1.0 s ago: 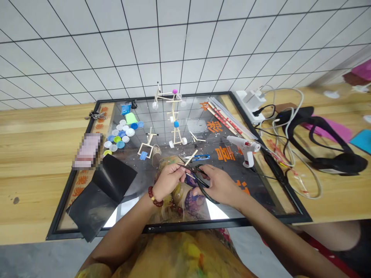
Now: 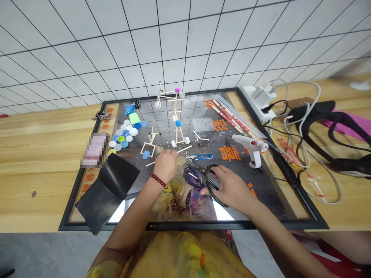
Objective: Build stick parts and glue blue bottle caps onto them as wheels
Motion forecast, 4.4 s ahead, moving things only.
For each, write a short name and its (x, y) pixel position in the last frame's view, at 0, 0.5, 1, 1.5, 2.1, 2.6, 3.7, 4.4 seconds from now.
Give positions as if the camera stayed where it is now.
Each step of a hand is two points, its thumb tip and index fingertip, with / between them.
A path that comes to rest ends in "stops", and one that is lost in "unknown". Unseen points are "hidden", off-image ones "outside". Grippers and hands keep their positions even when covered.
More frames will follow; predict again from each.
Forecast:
black scissors: (208, 177) (209, 176) (208, 176) (201, 181) (196, 185) (200, 184) (199, 186) (201, 188)
long wooden stick: (169, 156) (167, 154) (167, 154) (187, 168) (183, 171) (183, 172) (183, 172) (181, 176)
left hand: (171, 157)/(174, 156) (171, 153)/(173, 152) (170, 153)/(173, 154) (188, 171)/(190, 178) (187, 173)/(187, 182) (186, 173)/(188, 180) (183, 176)/(183, 188) (184, 176)/(187, 188)
right hand: (202, 185)/(208, 173) (202, 186)/(207, 174) (202, 186)/(207, 174) (193, 188)/(200, 178) (195, 188)/(199, 186) (202, 187)/(207, 189) (195, 187)/(202, 192) (201, 191)/(205, 193)

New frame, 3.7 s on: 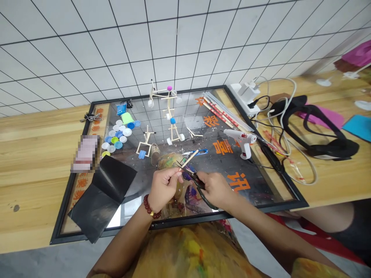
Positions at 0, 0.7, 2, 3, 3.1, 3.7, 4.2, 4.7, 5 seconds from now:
black scissors: (197, 181) (199, 182) (199, 184) (202, 182) (200, 182) (195, 171) (193, 154) stops
long wooden stick: (181, 168) (180, 173) (183, 174) (184, 173) (184, 174) (177, 158) (177, 142) stops
left hand: (181, 172)/(182, 184) (183, 172)/(186, 184) (187, 175)/(186, 187) (184, 174)/(184, 188) (182, 175)/(183, 187) (177, 162)/(177, 170) (177, 143)/(177, 153) stops
right hand: (193, 183)/(200, 187) (199, 186)/(203, 188) (198, 188)/(203, 190) (201, 186)/(205, 187) (200, 185)/(204, 186) (191, 173)/(200, 175) (188, 155)/(197, 158) (190, 156)/(199, 158) (190, 157)/(197, 159)

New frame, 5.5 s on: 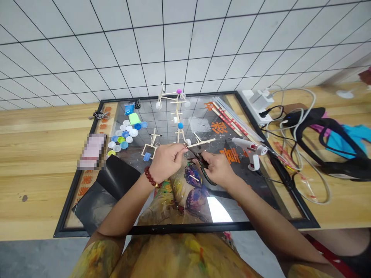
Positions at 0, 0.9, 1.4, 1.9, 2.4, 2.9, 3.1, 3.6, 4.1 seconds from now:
black scissors: (201, 161) (202, 163) (205, 164) (208, 168) (211, 170) (208, 170) stops
long wooden stick: (187, 148) (188, 149) (193, 152) (194, 156) (199, 160) (196, 158) (195, 155) (195, 157) (195, 161)
left hand: (186, 149)/(183, 159) (192, 152)/(190, 160) (192, 154)/(191, 167) (193, 157)/(191, 170) (198, 161)/(198, 171) (194, 160)/(194, 170) (195, 158)/(194, 170) (195, 160)/(192, 173) (194, 161)/(193, 172)
right hand: (198, 163)/(205, 166) (199, 166)/(206, 169) (200, 166)/(210, 171) (201, 168)/(212, 172) (203, 170)/(213, 174) (201, 171)/(211, 174) stops

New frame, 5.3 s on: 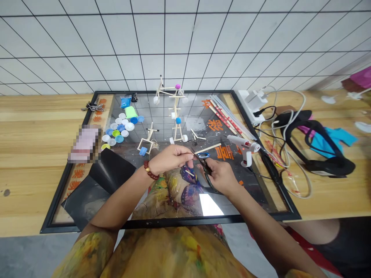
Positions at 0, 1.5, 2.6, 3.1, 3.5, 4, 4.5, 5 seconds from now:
black scissors: (205, 167) (201, 167) (203, 166) (203, 165) (200, 164) (209, 165) (210, 183) (206, 184)
long wooden stick: (194, 154) (191, 156) (192, 153) (191, 152) (188, 148) (187, 145) (183, 144) (187, 146)
left hand: (193, 156)/(194, 166) (189, 156)/(188, 166) (192, 155)/(190, 165) (190, 155)/(190, 163) (189, 150)/(188, 157) (191, 148)/(192, 149) (184, 146)/(184, 151) (185, 149)/(185, 158)
right hand: (200, 169)/(207, 172) (196, 167)/(203, 170) (197, 167)/(204, 170) (198, 166)/(203, 169) (192, 163)/(202, 169) (197, 166)/(204, 169) (212, 184)/(213, 175) (190, 148)/(187, 142)

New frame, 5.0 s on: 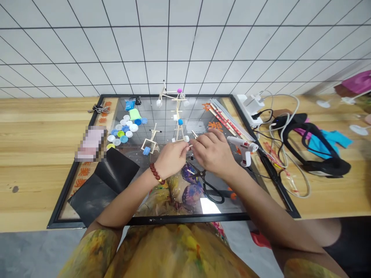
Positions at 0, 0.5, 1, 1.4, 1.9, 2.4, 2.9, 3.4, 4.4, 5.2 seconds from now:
long wooden stick: (189, 146) (187, 148) (181, 145) (178, 140) (168, 172) (173, 168) stops
short wooden stick piece: hidden hidden hidden (190, 139) (197, 148) (182, 146) (182, 144) (182, 144) (184, 143) (208, 131)
left hand: (186, 148)/(187, 157) (184, 149)/(186, 156) (179, 146)/(181, 149) (183, 138)/(185, 142) (182, 156)/(183, 155) (174, 149)/(174, 147) (173, 148)/(172, 142) (173, 146)/(174, 147) (175, 147)/(175, 148) (184, 132)/(180, 130)
right hand: (192, 148)/(189, 142) (189, 149)/(190, 149) (185, 145)/(187, 149) (188, 143)/(187, 137) (199, 145)/(200, 142) (189, 146)/(189, 146) (189, 143)/(188, 141) (189, 143)/(187, 142) (192, 144)/(191, 138) (204, 130)/(200, 133)

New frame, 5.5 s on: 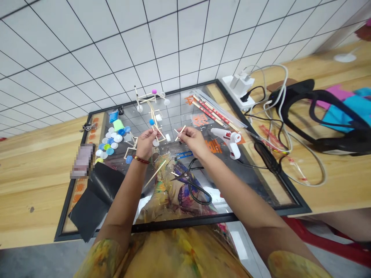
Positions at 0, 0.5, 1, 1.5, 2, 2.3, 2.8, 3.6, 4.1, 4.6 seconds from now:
short wooden stick piece: (180, 134) (170, 139) (171, 139) (171, 141) (171, 141) (170, 141) (173, 142) (161, 158) (162, 168) (164, 167)
stick frame with blue cap and white wheels: (153, 124) (145, 121) (149, 121) (150, 121) (148, 122) (147, 122) (151, 130) stops
left hand: (159, 130)/(158, 132) (155, 126)/(154, 128) (160, 127)/(158, 127) (163, 127)/(160, 127) (161, 129)/(159, 129) (160, 130)/(158, 129) (159, 136)/(157, 135) (156, 164)/(160, 165) (157, 175)/(158, 176) (158, 174)/(159, 174)
right hand: (175, 133)/(177, 132) (165, 142)/(169, 138) (167, 141)/(170, 138) (168, 140)/(171, 138) (167, 142)/(169, 140) (166, 142)/(169, 141) (168, 143)/(175, 136) (161, 155)/(162, 155) (165, 165)/(164, 166) (165, 165)/(166, 167)

